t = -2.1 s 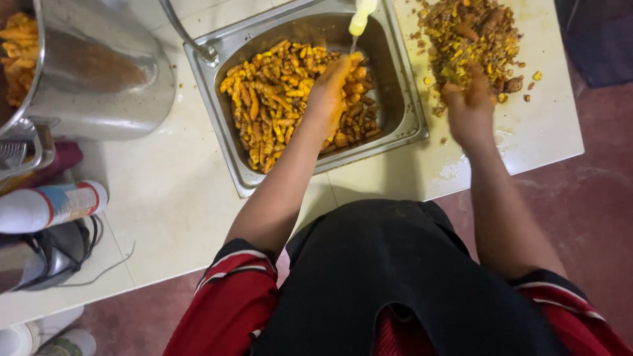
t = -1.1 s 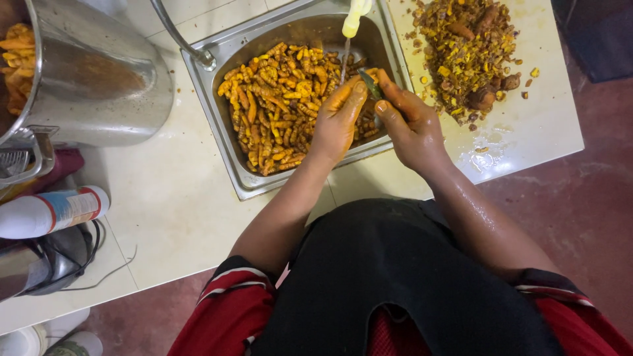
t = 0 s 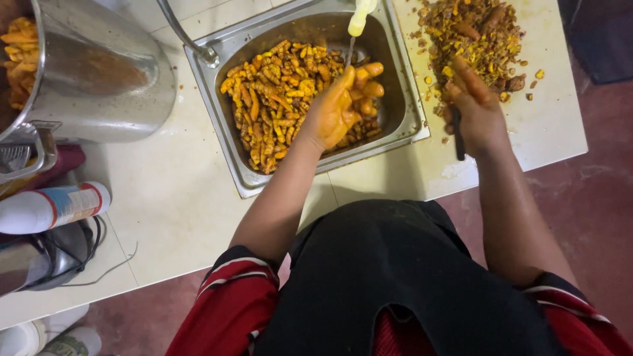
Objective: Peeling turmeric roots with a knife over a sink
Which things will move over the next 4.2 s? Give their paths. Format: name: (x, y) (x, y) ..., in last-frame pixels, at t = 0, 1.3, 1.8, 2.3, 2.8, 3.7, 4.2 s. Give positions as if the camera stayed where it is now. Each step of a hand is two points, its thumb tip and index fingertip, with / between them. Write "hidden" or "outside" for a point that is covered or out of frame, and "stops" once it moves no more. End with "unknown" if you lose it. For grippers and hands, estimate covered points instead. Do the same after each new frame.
small dark-handled knife: (456, 114) (384, 85) (378, 91) (387, 80) (469, 108) (383, 87) (385, 87)
stubby turmeric root: (356, 85) (367, 61) (363, 73) (371, 73) (353, 56) (365, 70) (369, 71)
left hand: (349, 69)/(380, 70) (364, 57)/(377, 47) (364, 65)/(375, 57) (374, 77)/(378, 64) (351, 52)/(351, 36) (368, 74)/(366, 56) (371, 79)/(372, 58)
right hand: (454, 89)/(456, 61) (386, 90)/(387, 50) (377, 95)/(375, 63) (388, 83)/(387, 72) (466, 77)/(489, 45) (381, 92)/(380, 62) (387, 97)/(385, 63)

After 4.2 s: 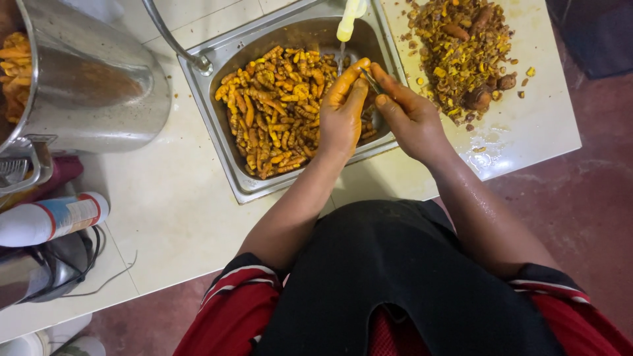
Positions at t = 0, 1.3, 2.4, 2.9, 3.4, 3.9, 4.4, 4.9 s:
small dark-handled knife: (378, 91) (386, 84) (379, 85) (377, 88) (386, 101) (465, 106) (380, 88) (382, 90)
left hand: (364, 83)/(364, 62) (369, 75)/(370, 53) (362, 79)/(364, 58) (364, 80)/(367, 56) (365, 83)/(371, 60) (356, 73)/(356, 50) (365, 78)/(365, 54) (367, 82)/(365, 63)
right hand: (381, 101)/(377, 68) (386, 90)/(385, 59) (381, 93)/(374, 65) (378, 99)/(375, 68) (385, 99)/(377, 70) (463, 61)/(491, 41) (379, 96)/(379, 62) (381, 96)/(378, 69)

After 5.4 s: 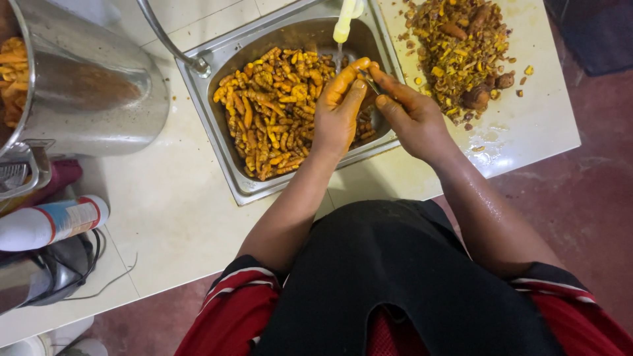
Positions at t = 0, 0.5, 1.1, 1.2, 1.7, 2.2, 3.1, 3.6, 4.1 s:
small dark-handled knife: (379, 93) (385, 98) (375, 96) (375, 96) (386, 104) (387, 97) (380, 84) stops
stubby turmeric root: (361, 77) (367, 79) (362, 82) (362, 82) (367, 78) (371, 77) (365, 62) (361, 68) (363, 68)
right hand: (380, 101)/(375, 70) (385, 99)/(376, 73) (377, 108)/(375, 75) (375, 105)/(374, 73) (383, 105)/(373, 76) (384, 98)/(380, 72) (378, 92)/(380, 54) (377, 94)/(374, 63) (380, 98)/(378, 72)

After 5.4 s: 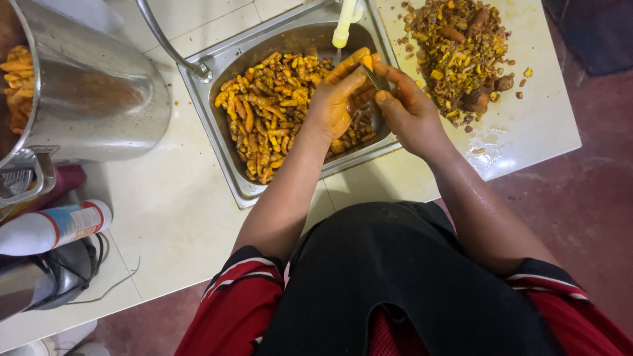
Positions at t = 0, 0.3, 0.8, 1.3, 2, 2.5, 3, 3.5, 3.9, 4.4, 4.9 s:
small dark-handled knife: (380, 87) (397, 91) (391, 91) (393, 90) (412, 86) (472, 131) (435, 149) (444, 132) (445, 125) (434, 138) (345, 108)
stubby turmeric root: (366, 65) (371, 68) (374, 78) (373, 79) (367, 77) hidden hidden hidden hidden hidden hidden
slender turmeric root: hidden hidden hidden hidden hidden hidden hidden hidden hidden (333, 71) (331, 97)
left hand: (364, 71)/(367, 52) (371, 76)/(371, 53) (376, 89)/(378, 68) (372, 92)/(373, 68) (365, 82)/(369, 67) unknown
right hand: (382, 95)/(377, 69) (395, 87)/(391, 64) (391, 99)/(394, 62) (395, 99)/(389, 72) (414, 89)/(414, 58) (475, 103)/(509, 59) (428, 119)/(429, 104) (436, 131)/(432, 119) (434, 124)/(428, 116) (428, 128)/(431, 113) (345, 116)/(343, 83)

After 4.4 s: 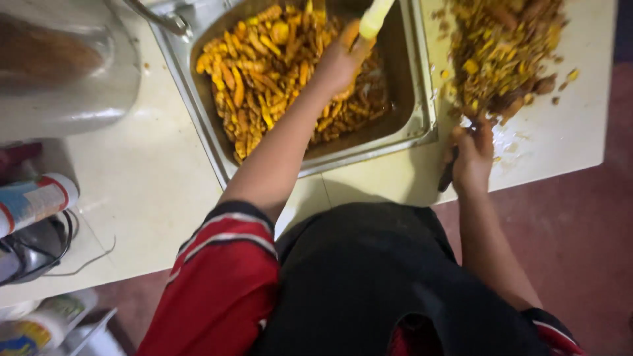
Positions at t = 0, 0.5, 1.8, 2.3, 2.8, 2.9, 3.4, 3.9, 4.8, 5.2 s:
small dark-handled knife: (461, 143) (375, 119) (455, 122) (390, 92) (394, 90) (413, 117) (478, 68) (400, 85) (401, 95) (397, 110)
slender turmeric root: (353, 42) (355, 95) (368, 39) (365, 57) (381, 70) (382, 69) (368, 43) (379, 70) (384, 92) (386, 101)
left hand: (369, 39)/(371, 26) (359, 97)/(384, 94) (367, 21)/(387, 21) (364, 47)/(374, 42) (377, 57)/(391, 51) (377, 50)/(395, 35) (363, 27)/(376, 7) (373, 53)/(388, 42) (391, 68)/(378, 76) (397, 71)/(375, 85)
right hand: (457, 131)/(463, 113) (374, 131)/(377, 86) (446, 106)/(458, 72) (387, 107)/(395, 62) (396, 105)/(390, 69) (415, 96)/(410, 61) (472, 79)/(465, 54) (367, 95)/(397, 84) (373, 116)/(404, 92) (373, 116)/(404, 112)

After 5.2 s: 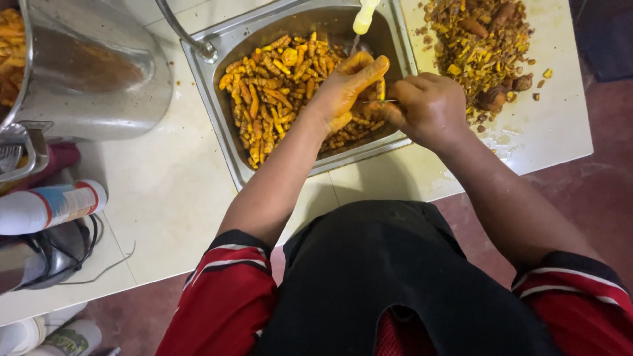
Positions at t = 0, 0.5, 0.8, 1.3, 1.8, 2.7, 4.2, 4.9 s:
small dark-handled knife: (392, 101) (395, 92) (399, 103) (440, 71) (483, 37) (393, 75) (390, 98) (392, 104)
slender turmeric root: (381, 89) (379, 91) (383, 94) (391, 90) (355, 42) (377, 66) (375, 87) (381, 88)
left hand: (388, 62)/(371, 78) (392, 66)/(371, 80) (398, 66)/(375, 81) (392, 76)/(389, 93) (360, 42)/(357, 20) (381, 48)/(382, 58) (399, 46)/(396, 67) (398, 40)/(402, 61)
right hand: (371, 106)/(398, 103) (373, 113)/(401, 96) (376, 116)/(399, 101) (398, 95)/(416, 97) (461, 55)/(485, 27) (373, 92)/(400, 77) (375, 100)/(388, 97) (375, 110)/(398, 101)

